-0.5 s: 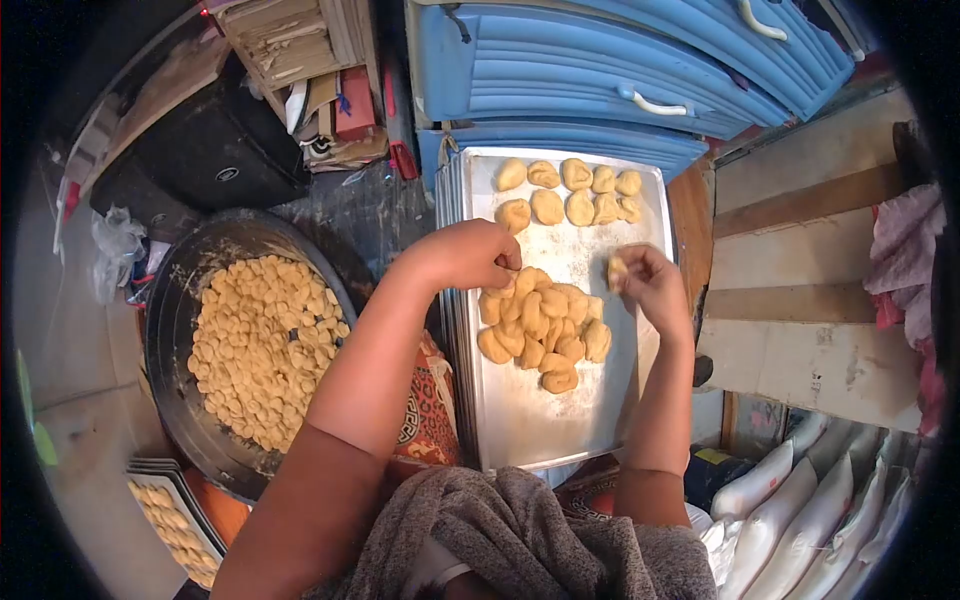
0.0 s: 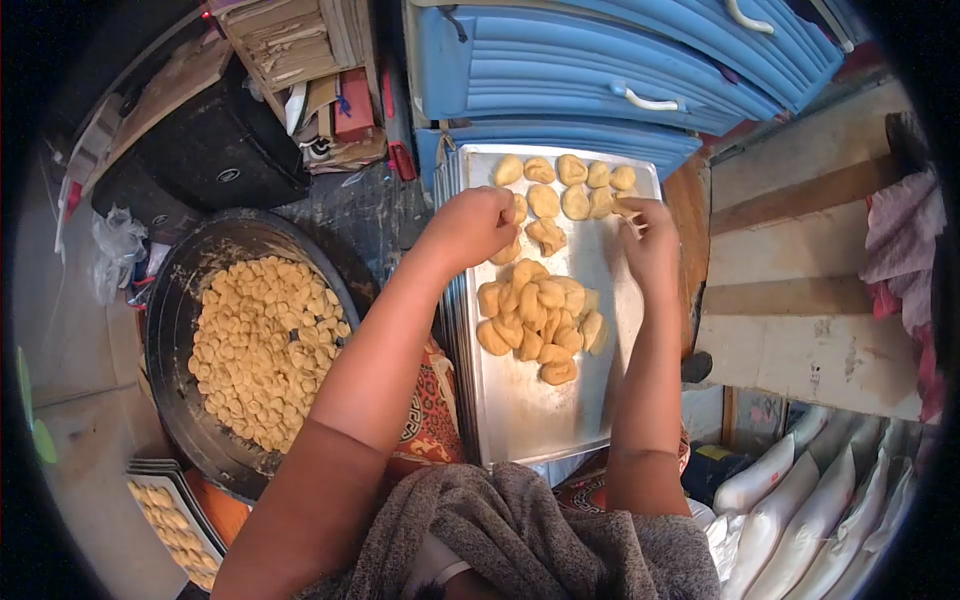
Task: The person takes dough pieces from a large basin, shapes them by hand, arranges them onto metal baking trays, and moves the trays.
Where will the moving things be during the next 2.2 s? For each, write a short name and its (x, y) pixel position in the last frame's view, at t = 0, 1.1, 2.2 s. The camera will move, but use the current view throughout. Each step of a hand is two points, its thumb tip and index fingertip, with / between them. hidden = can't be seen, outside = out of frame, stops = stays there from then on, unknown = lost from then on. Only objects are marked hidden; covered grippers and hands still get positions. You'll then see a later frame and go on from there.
left hand: (513, 231)/(504, 221) (538, 214)/(536, 196) (528, 206)/(523, 190)
right hand: (621, 224)/(621, 203) (613, 177)/(611, 161) (558, 179)/(545, 163)

